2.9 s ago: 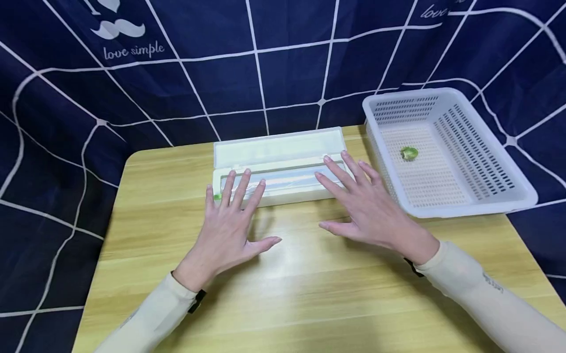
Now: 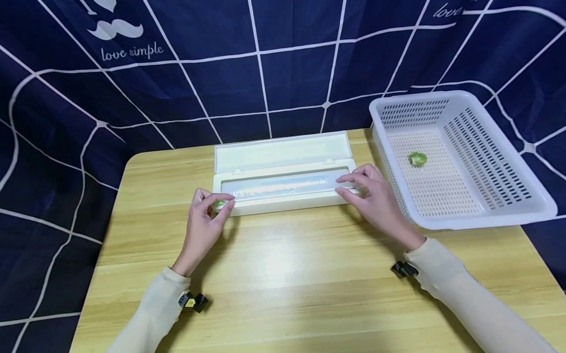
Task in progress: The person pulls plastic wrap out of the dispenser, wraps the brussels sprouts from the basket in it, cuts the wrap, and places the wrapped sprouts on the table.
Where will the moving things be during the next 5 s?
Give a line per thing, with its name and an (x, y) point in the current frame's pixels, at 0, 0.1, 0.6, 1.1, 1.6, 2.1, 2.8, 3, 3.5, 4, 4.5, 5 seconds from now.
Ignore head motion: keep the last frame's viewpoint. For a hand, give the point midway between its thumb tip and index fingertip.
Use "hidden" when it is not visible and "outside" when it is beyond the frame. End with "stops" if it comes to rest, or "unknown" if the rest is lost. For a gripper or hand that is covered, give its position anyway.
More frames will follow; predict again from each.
left hand: (241, 202) (242, 201) (239, 199) (238, 195) (237, 192) (236, 190) (236, 188) (236, 187) (236, 187) (239, 191) (235, 186) (233, 185)
right hand: (347, 187) (347, 188) (346, 188) (346, 185) (342, 185) (333, 187) (325, 185) (330, 183) (335, 181) (335, 177) (335, 178) (341, 179)

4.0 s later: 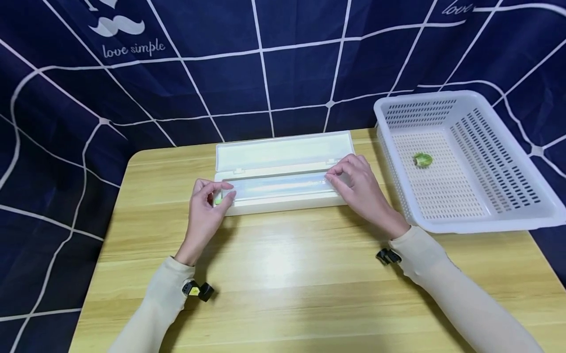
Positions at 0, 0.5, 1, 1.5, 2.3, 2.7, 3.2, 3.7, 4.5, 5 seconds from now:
left hand: (240, 191) (236, 186) (235, 185) (233, 185) (234, 184) (233, 183) (232, 184) (232, 182) stops
right hand: (338, 178) (338, 178) (344, 180) (351, 180) (356, 173) (356, 170) (356, 168) (357, 167) stops

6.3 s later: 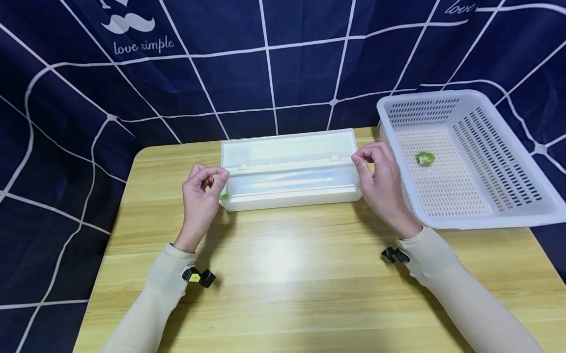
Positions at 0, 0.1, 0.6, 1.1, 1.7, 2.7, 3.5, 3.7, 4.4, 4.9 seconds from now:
left hand: (233, 172) (233, 172) (232, 171) (231, 170) (229, 169) (228, 169) (226, 168) stops
right hand: (367, 157) (367, 158) (368, 156) (369, 155) (369, 152) (371, 154) (374, 152) stops

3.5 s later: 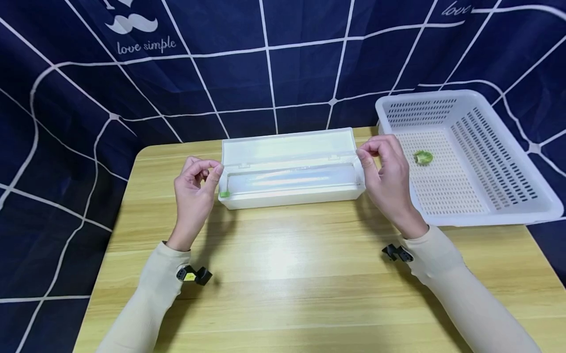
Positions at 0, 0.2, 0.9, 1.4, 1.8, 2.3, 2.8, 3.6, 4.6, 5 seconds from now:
left hand: (227, 165) (226, 165) (225, 164) (224, 164) (223, 162) (221, 161) (220, 157) (218, 154) (214, 151) (214, 147)
right hand: (372, 151) (371, 151) (373, 149) (374, 148) (374, 146) (375, 143) (377, 141) (377, 137) (377, 132) (379, 129)

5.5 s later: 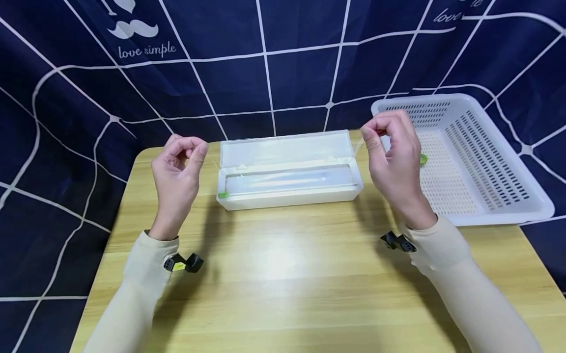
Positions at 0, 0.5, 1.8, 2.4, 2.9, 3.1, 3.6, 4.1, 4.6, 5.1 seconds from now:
clear plastic wrap: (287, 163) (287, 162) (287, 161) (286, 172) (289, 187) (292, 195) (297, 211) (295, 220) (296, 223) (296, 227)
left hand: (212, 145) (209, 143) (200, 144) (199, 165) (206, 203) (212, 224) (238, 254) (235, 268) (243, 275) (244, 277)
right hand: (378, 128) (378, 125) (386, 121) (395, 137) (398, 163) (400, 174) (402, 197) (399, 228) (394, 241) (383, 258)

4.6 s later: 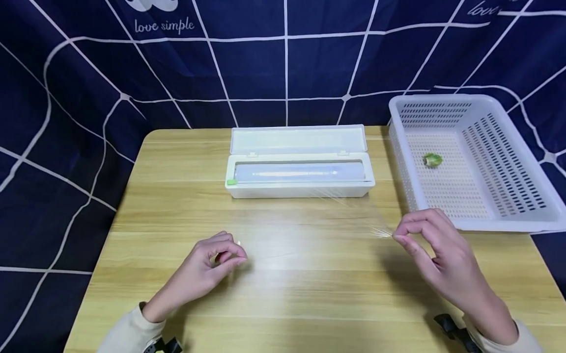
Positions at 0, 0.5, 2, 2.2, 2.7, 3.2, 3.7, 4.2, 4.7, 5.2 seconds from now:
left hand: (252, 265) (252, 266) (253, 261) (252, 261) (247, 261) (245, 274) (240, 279) (233, 278) (236, 273) (237, 274)
right hand: (411, 242) (396, 257) (367, 256) (366, 255) (372, 273) (375, 275) (377, 276) (378, 275) stops

